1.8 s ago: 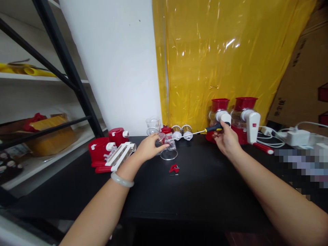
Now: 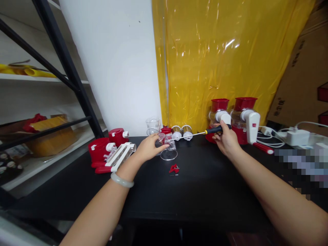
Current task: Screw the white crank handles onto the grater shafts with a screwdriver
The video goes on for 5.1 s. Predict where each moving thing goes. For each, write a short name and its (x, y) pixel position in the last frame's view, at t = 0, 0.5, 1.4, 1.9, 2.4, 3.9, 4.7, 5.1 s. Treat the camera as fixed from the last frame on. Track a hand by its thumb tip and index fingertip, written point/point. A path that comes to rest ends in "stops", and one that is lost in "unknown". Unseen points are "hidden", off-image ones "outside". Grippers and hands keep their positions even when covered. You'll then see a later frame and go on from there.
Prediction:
right hand: (221, 119)/(217, 126) (219, 121)/(220, 125) (220, 122)/(221, 125) (225, 125)/(221, 123) (223, 125)/(224, 122) (227, 124)/(223, 124) (224, 124)/(224, 124) (223, 121)/(223, 124)

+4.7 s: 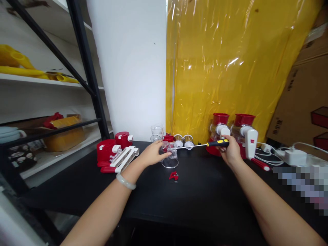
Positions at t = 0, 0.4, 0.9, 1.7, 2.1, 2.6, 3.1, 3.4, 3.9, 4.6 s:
right hand: (225, 137)/(224, 138) (224, 134)/(223, 137) (235, 137)/(225, 135) (223, 134)/(222, 139) (221, 135)/(221, 138) (226, 137)/(224, 136) (228, 139)/(221, 138) (223, 136)/(220, 142) (221, 140)/(222, 139) (218, 137)/(221, 140)

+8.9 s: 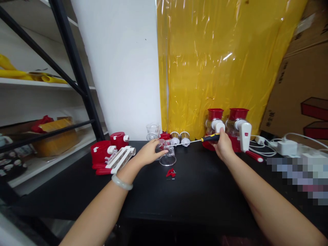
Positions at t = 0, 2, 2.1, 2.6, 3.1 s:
left hand: (167, 151)/(163, 147) (168, 153)/(159, 153) stops

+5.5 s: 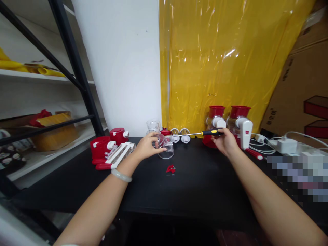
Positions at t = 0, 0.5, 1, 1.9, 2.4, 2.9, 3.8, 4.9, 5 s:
right hand: (218, 130)/(221, 130) (216, 127)/(217, 131) (224, 124)/(218, 131) (222, 128)/(223, 127) unknown

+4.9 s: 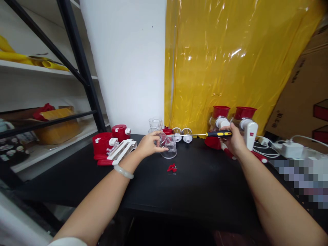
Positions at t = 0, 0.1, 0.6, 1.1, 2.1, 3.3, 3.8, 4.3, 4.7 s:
right hand: (227, 124)/(224, 129) (222, 126)/(223, 130) (222, 126)/(223, 130) (221, 127)/(223, 130) (221, 128)/(222, 131) (227, 122)/(224, 130) unknown

